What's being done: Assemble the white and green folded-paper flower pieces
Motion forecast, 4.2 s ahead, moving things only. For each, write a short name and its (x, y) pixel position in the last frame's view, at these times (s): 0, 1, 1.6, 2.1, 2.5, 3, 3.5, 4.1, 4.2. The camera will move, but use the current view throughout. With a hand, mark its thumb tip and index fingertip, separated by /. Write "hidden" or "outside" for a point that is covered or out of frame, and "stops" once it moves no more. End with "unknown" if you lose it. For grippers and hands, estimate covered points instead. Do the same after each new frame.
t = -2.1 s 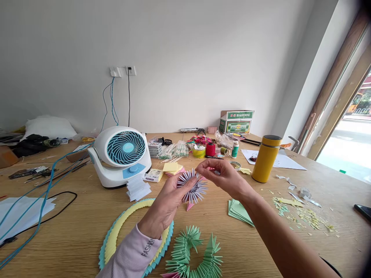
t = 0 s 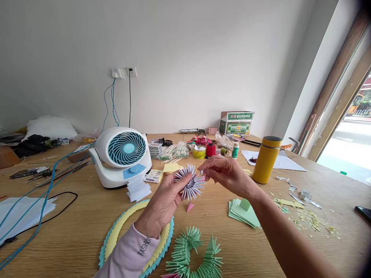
left hand: (195, 173)/(197, 171) (197, 174)/(195, 172) (200, 179)/(196, 174) stops

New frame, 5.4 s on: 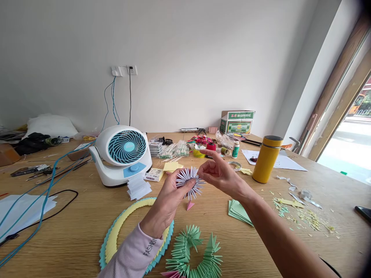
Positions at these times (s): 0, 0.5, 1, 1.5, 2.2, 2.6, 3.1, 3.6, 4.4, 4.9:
white folded-paper flower: (190, 183) (190, 183) (190, 183) (190, 184) (191, 182) (192, 181) (191, 181) (190, 180) (185, 176) (184, 174)
left hand: (199, 178)/(193, 171) (200, 176)/(196, 173) (198, 174)/(197, 171) (198, 175)/(196, 172) (197, 171)/(197, 170) (202, 178)/(198, 170) (201, 178)/(197, 169) (200, 176)/(196, 168) (189, 166)/(189, 165) (185, 170)/(185, 160)
right hand: (200, 175)/(199, 153) (198, 174)/(192, 167) (198, 174)/(193, 169) (196, 174)/(193, 171) (198, 169)/(195, 167) (199, 169)/(195, 165) (200, 169)/(195, 165) (200, 169)/(195, 164) (203, 162)/(197, 158) (198, 167)/(194, 162)

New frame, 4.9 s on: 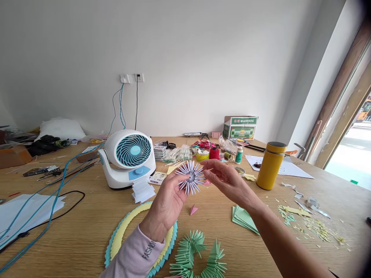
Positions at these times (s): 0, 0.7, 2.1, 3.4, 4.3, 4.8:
left hand: (190, 174)/(191, 165) (197, 175)/(193, 164) (200, 175)/(192, 163) (191, 175)/(192, 163) (184, 170)/(191, 163) (183, 168)/(192, 163)

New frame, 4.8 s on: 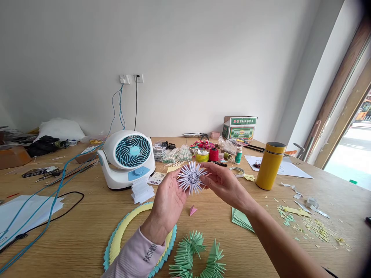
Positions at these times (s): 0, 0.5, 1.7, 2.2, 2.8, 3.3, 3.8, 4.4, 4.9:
white folded-paper flower: (192, 178) (194, 178) (208, 204) stops
green and pink folded-paper ring: (197, 260) (197, 260) (197, 260) (197, 260) (204, 264) (211, 246) (214, 246) stops
left hand: (182, 169)/(191, 163) (193, 176)/(195, 169) (175, 168)/(174, 157) (187, 241)/(187, 226) outside/(191, 250) (207, 267)/(202, 233) (216, 262)/(203, 226) (218, 265)/(207, 229) (215, 263)/(207, 231)
right hand: (200, 179)/(194, 169) (199, 177)/(197, 175) (219, 217)/(215, 219) (222, 237)/(218, 238) (226, 269)/(214, 247) (230, 251)/(219, 230) (230, 251)/(219, 227) (227, 248)/(219, 226) (227, 250)/(218, 226)

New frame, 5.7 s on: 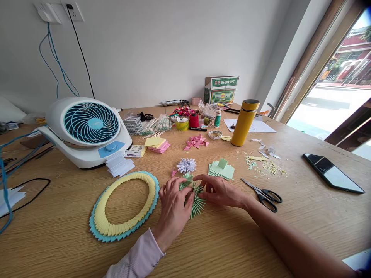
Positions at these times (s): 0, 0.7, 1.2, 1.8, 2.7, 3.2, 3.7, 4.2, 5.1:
left hand: (190, 193)/(193, 192) (191, 193)/(193, 194) (192, 193)/(194, 194) (176, 184)/(180, 177) (176, 185)/(181, 179) (176, 183)/(182, 179) (177, 184)/(183, 180) (177, 187)/(183, 181) (182, 189)/(185, 188)
right hand: (199, 195)/(193, 181) (199, 187)/(194, 186) (199, 185)/(195, 189) (201, 186)/(195, 184) (200, 193)/(195, 186) (200, 193)/(195, 186) (200, 193)/(196, 186) (201, 194)/(194, 183) (203, 200)/(194, 182)

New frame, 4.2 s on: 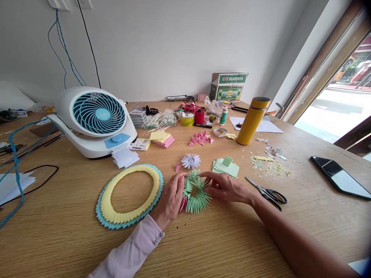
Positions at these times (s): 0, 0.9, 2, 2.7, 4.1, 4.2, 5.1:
left hand: (182, 181)/(188, 175) (187, 183)/(190, 183) (182, 183)/(186, 175) (189, 212)/(183, 206) (179, 203)/(181, 208) (179, 204)/(180, 209) (168, 213)/(172, 222)
right hand: (205, 190)/(198, 178) (206, 195)/(199, 178) (207, 190)/(199, 176) (197, 202)/(190, 196) (192, 203)/(181, 192) stops

